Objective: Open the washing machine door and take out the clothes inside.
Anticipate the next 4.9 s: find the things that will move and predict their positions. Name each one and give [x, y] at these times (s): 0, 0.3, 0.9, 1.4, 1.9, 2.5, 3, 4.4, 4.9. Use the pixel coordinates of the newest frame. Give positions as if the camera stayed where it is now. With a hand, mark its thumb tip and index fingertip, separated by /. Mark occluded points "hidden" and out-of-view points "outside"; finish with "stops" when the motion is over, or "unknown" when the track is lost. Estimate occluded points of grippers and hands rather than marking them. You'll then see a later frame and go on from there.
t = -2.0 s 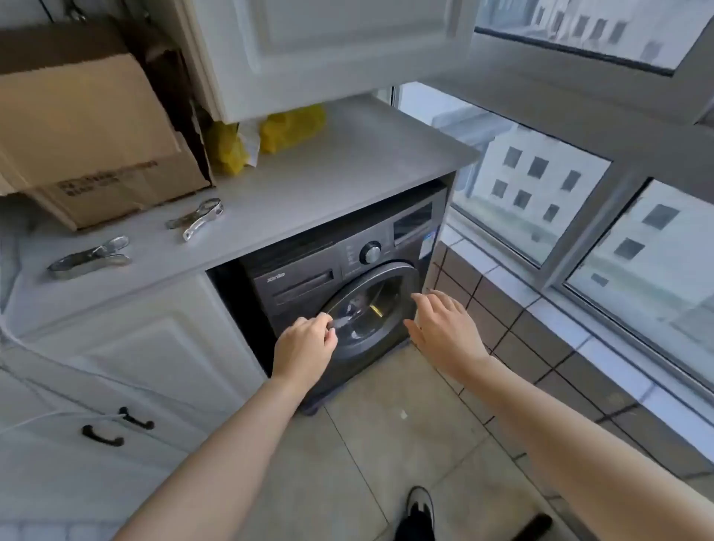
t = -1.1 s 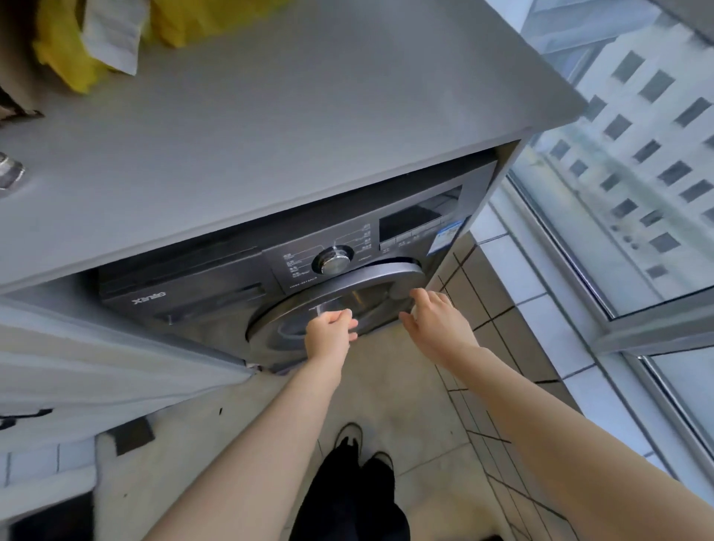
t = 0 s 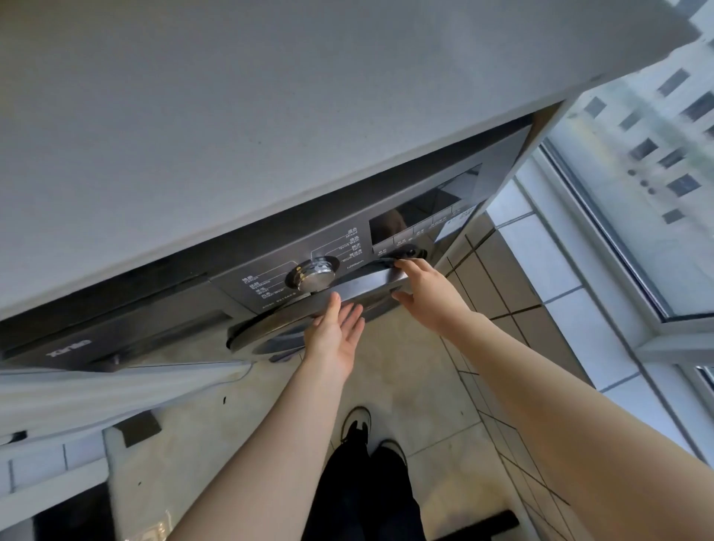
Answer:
round washing machine door: [318, 310] [325, 327] [330, 385] [307, 433] [277, 448] [228, 448] [209, 474] stops
pale pink garment with navy trim: hidden [309, 291] [309, 291] [309, 291] [309, 291] [309, 291] [309, 291] [300, 278] [308, 291]
left hand: [338, 294]/[345, 302] [347, 328]/[355, 333] [325, 426]/[329, 421] [291, 518]/[278, 501] outside outside [189, 539]/[179, 510] [292, 296]/[286, 281] [323, 325]/[322, 321]
right hand: [394, 293]/[396, 259] [406, 328]/[414, 309] [393, 464]/[409, 447] outside/[338, 469] outside/[284, 499] outside/[215, 522] [294, 491]/[294, 457] [321, 289]/[305, 263] [342, 308]/[329, 294]

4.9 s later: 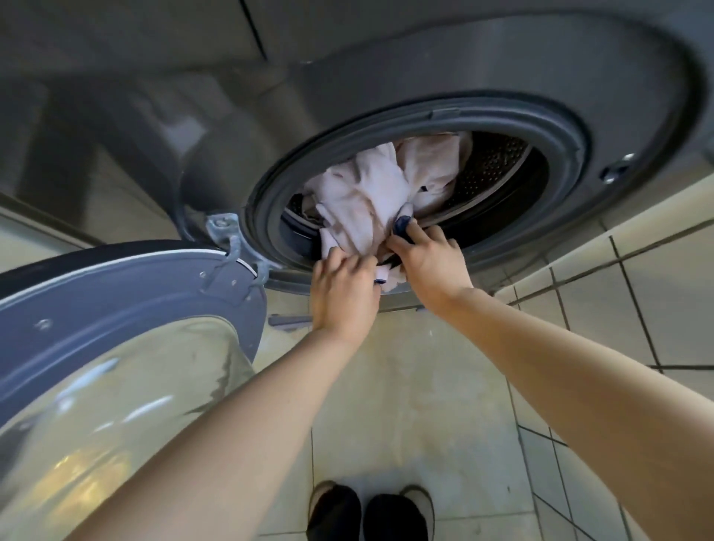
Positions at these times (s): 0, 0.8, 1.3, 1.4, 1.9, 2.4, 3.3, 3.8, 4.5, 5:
pale pink garment with navy trim: [366, 206] [391, 279] [374, 302] [368, 312] [362, 383] [370, 368] [428, 470] [399, 498] [288, 491] [319, 438]
left hand: [368, 280]/[368, 273] [374, 297]/[352, 318] [368, 375]/[347, 317] [357, 388]/[350, 325] [347, 476]/[352, 388] outside/[381, 476] [398, 359]/[424, 382] [428, 487]/[412, 452] [319, 532]/[344, 524] outside
right hand: [407, 263]/[392, 235] [449, 422]/[421, 396] [466, 448]/[435, 414] [451, 396]/[463, 358] [410, 311]/[371, 342] [352, 415]/[400, 361] outside/[475, 414] outside [424, 382]/[364, 399] [295, 477]/[371, 434]

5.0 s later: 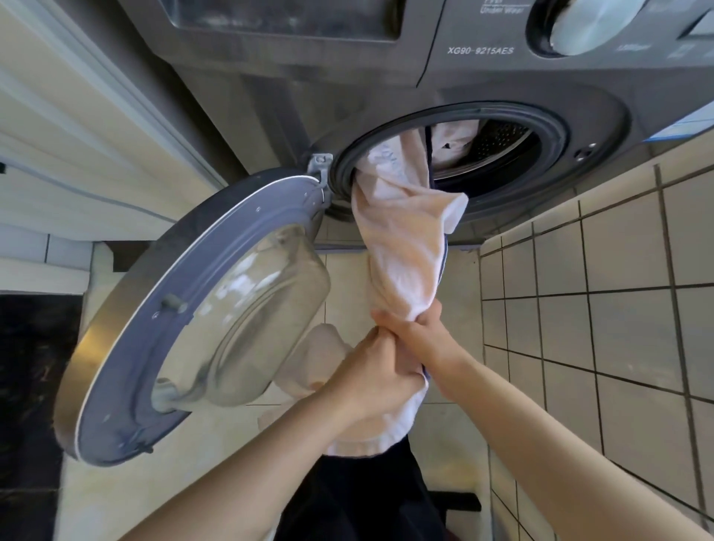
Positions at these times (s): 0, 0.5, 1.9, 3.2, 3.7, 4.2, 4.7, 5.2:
pale pink garment with navy trim: [399, 279] [401, 285] [345, 288] [402, 290] [396, 285] [389, 303] [375, 325] [366, 356]
left hand: [420, 372]/[419, 345] [405, 271]/[408, 312] [340, 352]/[350, 325] [381, 351]/[366, 320] [428, 338]/[368, 273] [402, 332]/[371, 298] [383, 407]/[345, 360] [361, 432]/[326, 394]
right hand: [373, 308]/[406, 300] [391, 339]/[399, 299] [371, 282]/[331, 251] [425, 295]/[412, 273] [372, 306]/[370, 284] [412, 345]/[382, 306] [441, 332]/[344, 292] [398, 343]/[366, 337]

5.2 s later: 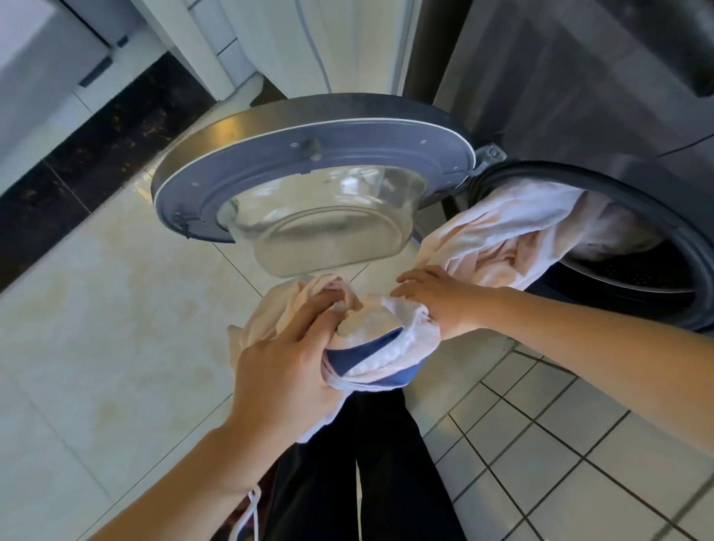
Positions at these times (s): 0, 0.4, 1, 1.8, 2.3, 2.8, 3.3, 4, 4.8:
pale pink garment with navy trim: [385, 323] [384, 307] [392, 302] [401, 318] [391, 301] [391, 301] [407, 324] [374, 334] [379, 315]
left hand: [342, 365]/[341, 317] [287, 354]/[296, 281] [406, 365]/[388, 268] [365, 352]/[371, 324] [342, 336]/[349, 302] [357, 333]/[357, 301] [351, 342]/[400, 317] [319, 343]/[324, 283] [385, 367]/[366, 251]
right hand: [410, 340]/[389, 313] [481, 302]/[473, 261] [406, 316]/[386, 274] [428, 351]/[408, 302] [428, 313]/[399, 253] [435, 289]/[436, 276] [447, 291]/[440, 274] [426, 333]/[388, 328] [369, 332]/[391, 276]

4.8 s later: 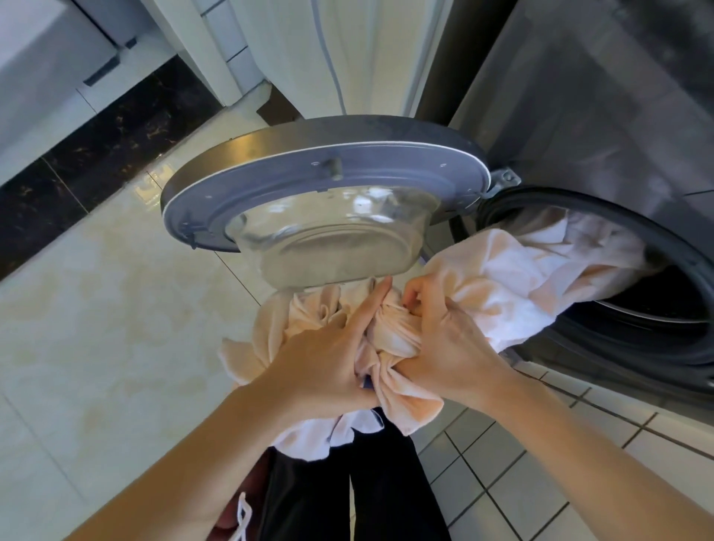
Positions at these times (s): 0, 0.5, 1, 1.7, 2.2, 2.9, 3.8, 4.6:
pale pink garment with navy trim: [393, 340] [383, 342] [397, 329] [390, 327] [391, 315] [409, 332] [422, 341] [445, 368]
left hand: [397, 395]/[383, 274] [393, 368]/[366, 310] [362, 364]/[350, 314] [349, 344]/[331, 301] [336, 339]/[333, 293] [382, 355]/[360, 312] [408, 343]/[388, 287] [510, 409]/[444, 283]
right hand: [382, 357]/[407, 301] [397, 369]/[375, 313] [425, 337]/[403, 280] [441, 331]/[447, 331] [474, 318]/[440, 249] [509, 315]/[471, 286] [500, 328]/[474, 275] [468, 367]/[470, 285]

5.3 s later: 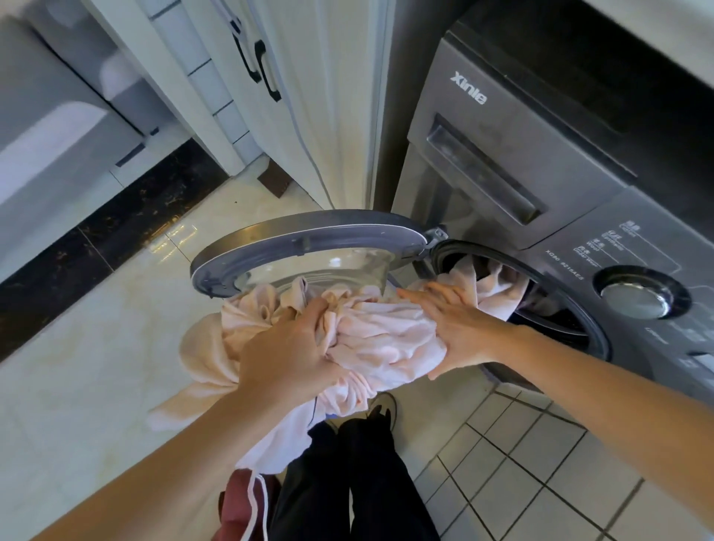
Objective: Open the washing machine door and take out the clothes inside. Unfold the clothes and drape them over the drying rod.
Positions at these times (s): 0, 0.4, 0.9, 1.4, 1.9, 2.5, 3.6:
pale pink garment with navy trim: [357, 346] [319, 337] [295, 346] [292, 289] [280, 241] [109, 199] outside
left hand: [343, 344]/[329, 298] [292, 343]/[280, 284] [230, 348]/[214, 284] [196, 303]/[176, 207] [169, 246]/[159, 165] [15, 201]/[52, 97] outside
right hand: [426, 379]/[400, 288] [395, 369]/[372, 305] [424, 383]/[422, 376] [449, 323]/[469, 284] [479, 262]/[512, 193] [336, 255]/[330, 183] unknown

